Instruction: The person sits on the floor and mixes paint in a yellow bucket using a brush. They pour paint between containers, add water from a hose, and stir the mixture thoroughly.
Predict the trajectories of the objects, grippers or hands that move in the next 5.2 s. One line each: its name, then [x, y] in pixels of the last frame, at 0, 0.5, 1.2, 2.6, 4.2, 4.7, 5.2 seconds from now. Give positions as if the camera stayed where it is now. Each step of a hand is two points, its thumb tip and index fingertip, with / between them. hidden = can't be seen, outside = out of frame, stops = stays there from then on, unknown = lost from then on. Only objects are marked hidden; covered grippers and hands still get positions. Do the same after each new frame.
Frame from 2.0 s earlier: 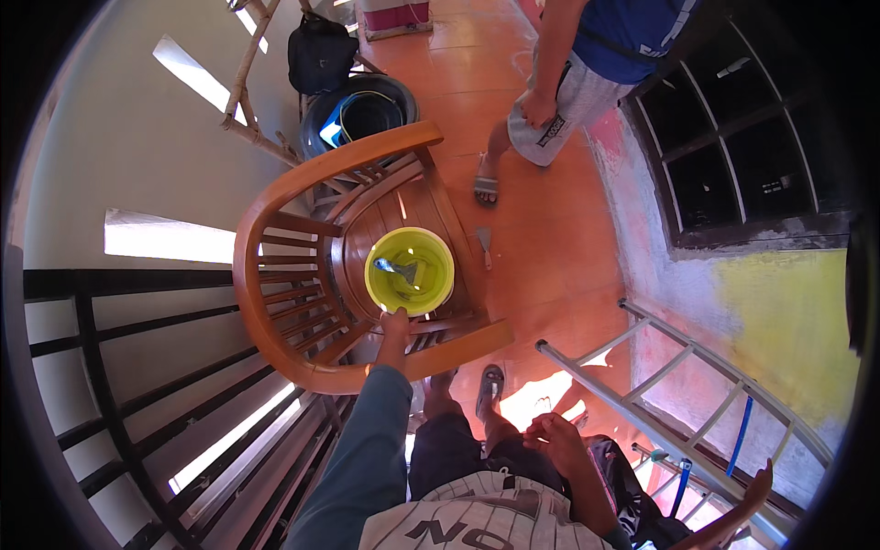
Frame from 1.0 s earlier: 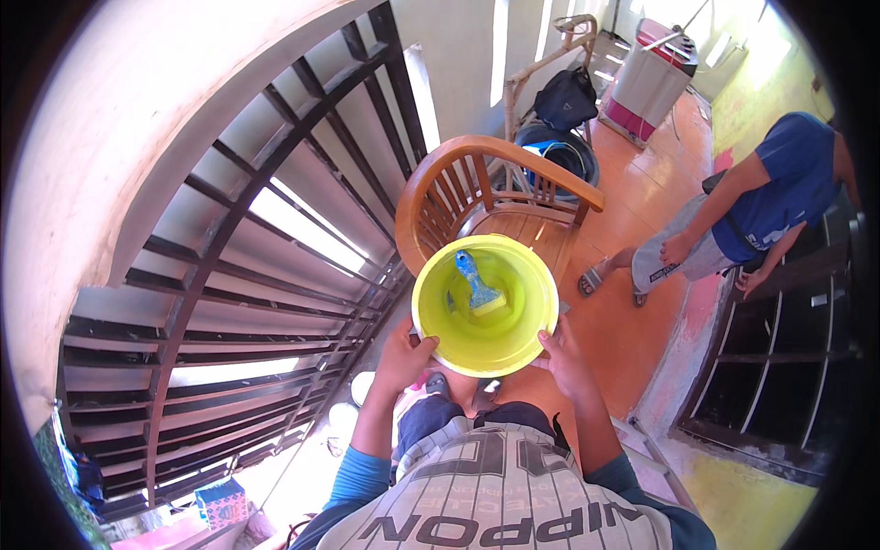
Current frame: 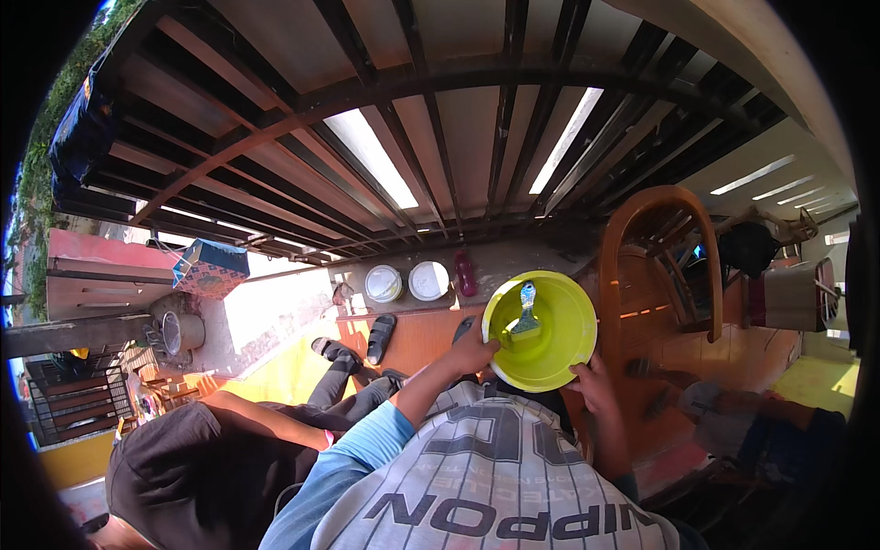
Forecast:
yellow plastic bucket: [539, 331] [524, 305] [450, 310] [345, 357] [416, 332] [419, 326] [420, 323]
blue-handled paintbrush: [525, 313] [525, 313] [525, 313] [270, 383] [394, 336] [403, 337] [407, 335]
left hand: [499, 342]/[490, 313] [482, 318]/[473, 295] [405, 303]/[413, 289] [308, 340]/[325, 323] [404, 320]/[411, 316] [395, 295]/[397, 276] [400, 272]/[397, 272]
right hand: [572, 365]/[576, 343] [561, 324]/[566, 309] [447, 291]/[469, 286] [308, 369]/[320, 368] [399, 341]/[405, 338] [408, 342]/[411, 341] [417, 345]/[420, 342]

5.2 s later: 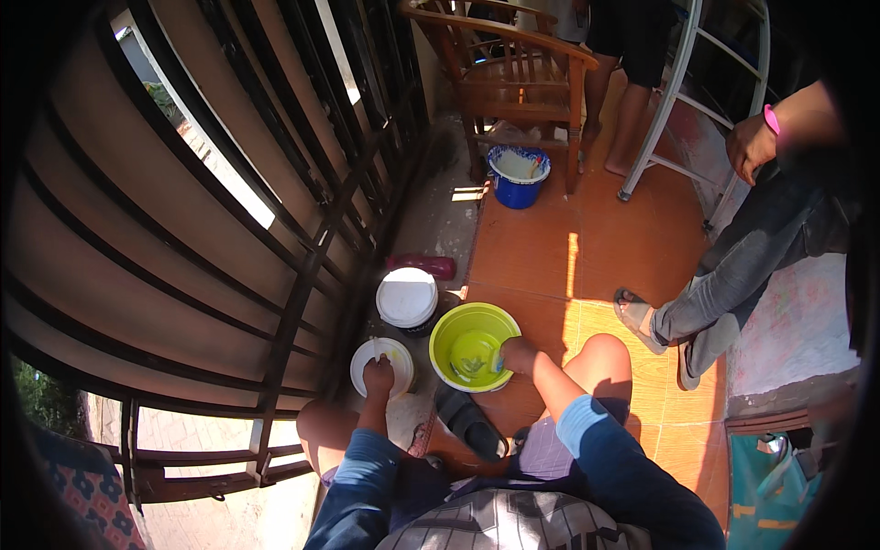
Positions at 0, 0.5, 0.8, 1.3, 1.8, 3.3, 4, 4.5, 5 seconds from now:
yellow plastic bucket: [474, 346] [464, 343] [460, 338] [451, 333] [467, 335] [453, 339] [464, 347] [465, 345] [400, 402]
blue-handled paintbrush: [487, 363] [488, 360] [483, 361] [491, 357] [496, 358] [382, 435] stops
white paint tub lid: [381, 367] [380, 371] [383, 371] [379, 367] [371, 364] [400, 296] stops
left hand: [384, 352]/[384, 362] [349, 376]/[347, 377] [352, 368]/[352, 379] [421, 370]/[383, 349] [398, 367]/[380, 358] [360, 328]/[365, 331] [353, 375]/[358, 383] [325, 363]/[324, 357] [327, 407]/[319, 406]
right hand: [508, 360]/[504, 358] [489, 353]/[498, 344] [483, 357]/[489, 342] [487, 361]/[490, 345] [486, 382]/[488, 362] [499, 389]/[503, 370] [519, 352]/[532, 348] [516, 361]/[514, 346] [482, 386]/[471, 366]

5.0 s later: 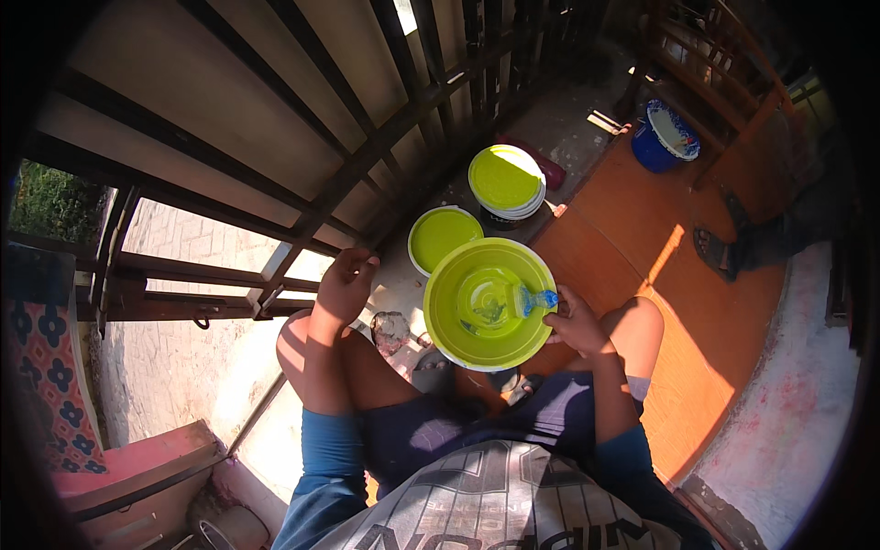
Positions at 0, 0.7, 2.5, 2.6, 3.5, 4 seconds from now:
yellow plastic bucket: [490, 304] [379, 311] [396, 312] stops
white tub of lime paint: [444, 238] [444, 238] [445, 248] [445, 247] [451, 246] [461, 252]
left hand: [375, 260]/[365, 254] [329, 384]/[316, 374] [392, 239]/[397, 232] [389, 240]/[393, 234] [392, 246]/[396, 237] [364, 256]/[366, 252]
right hand: [543, 317]/[542, 290] [418, 314]/[427, 295] [456, 276]/[461, 264] [456, 276]/[461, 264] [470, 265]/[473, 256] [486, 267]/[486, 264]

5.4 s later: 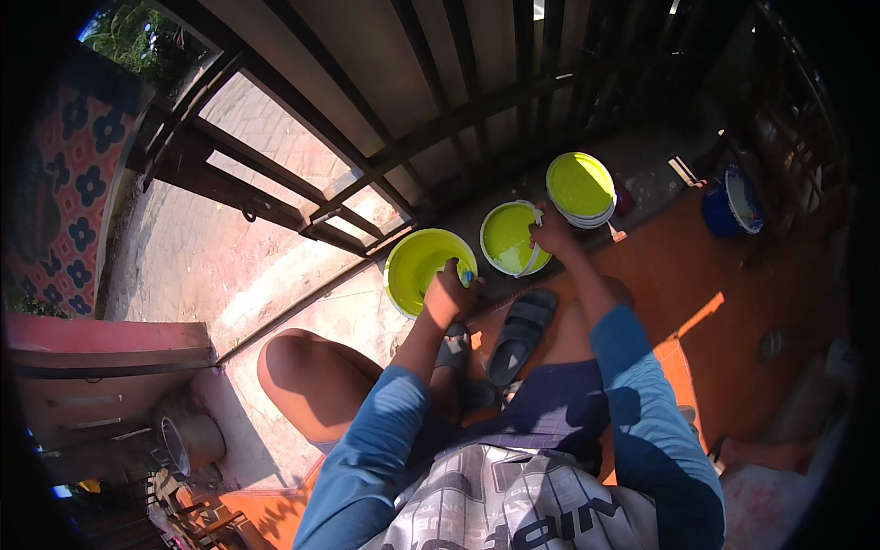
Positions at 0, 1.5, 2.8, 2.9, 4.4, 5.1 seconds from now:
blue-handled paintbrush: [463, 278] [491, 188] [554, 180] stops
white tub of lime paint: [516, 239] [510, 239] [513, 240] [515, 240] [529, 240] [497, 278]
left hand: [479, 278]/[455, 259] [423, 202]/[430, 207] [508, 195]/[505, 200] [513, 223]/[508, 229] [517, 211]/[523, 218] [519, 263]/[519, 274]
right hand: [531, 227]/[536, 207] [540, 242]/[543, 231] [514, 247]/[518, 239] [506, 247]/[508, 240] [569, 240]/[558, 255] [552, 262]/[537, 272]

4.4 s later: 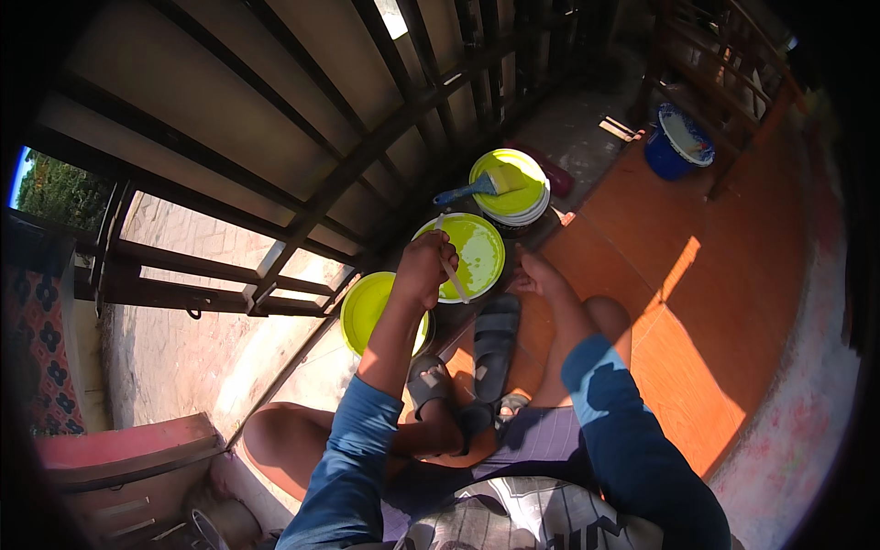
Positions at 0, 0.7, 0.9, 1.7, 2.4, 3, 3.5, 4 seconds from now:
white tub of lime paint: [461, 258] [442, 306] [452, 308] [464, 302] [430, 293] [428, 288] [444, 285] [453, 288]
left hand: [439, 234]/[447, 238] [438, 293]/[446, 302] [458, 307]/[458, 313] [473, 316]/[471, 310] [426, 289]/[425, 284] [425, 278]/[422, 273] [443, 278]/[441, 275] [448, 281]/[444, 277]
right hand: [515, 241]/[511, 258] [500, 270]/[491, 284] [512, 272]/[494, 285] [544, 272]/[524, 284] [512, 254]/[507, 266] [502, 248]/[502, 264] [516, 247]/[505, 266] [523, 251]/[513, 270]

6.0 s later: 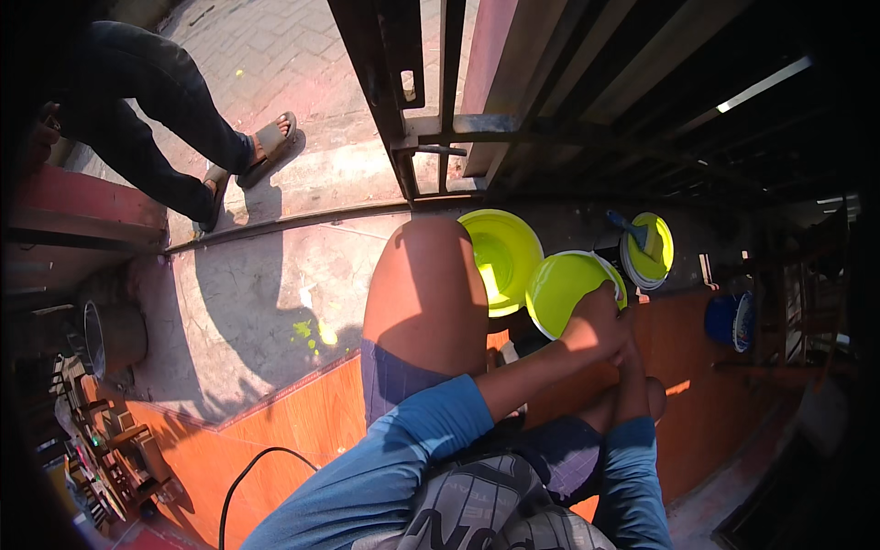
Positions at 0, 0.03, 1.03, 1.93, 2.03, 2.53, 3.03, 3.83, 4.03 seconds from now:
white tub of lime paint: [575, 296] [575, 296] [573, 292] [575, 292] [575, 292] [577, 285] [583, 285] [588, 278] [583, 277]
left hand: [624, 310]/[614, 298] [625, 309]/[614, 298] [626, 307]/[612, 296] [628, 304]/[614, 294] [630, 303]/[614, 294] [632, 296]/[616, 286] [646, 306]/[635, 293] [646, 294]/[642, 280] [640, 290]/[634, 279]
right hand: [618, 305]/[598, 313] [618, 305]/[598, 313] [623, 307]/[600, 313] [620, 300]/[597, 307] [618, 301]/[594, 308] [624, 293]/[601, 299] [633, 285]/[611, 290] [622, 278]/[606, 283] [620, 276]/[604, 280]

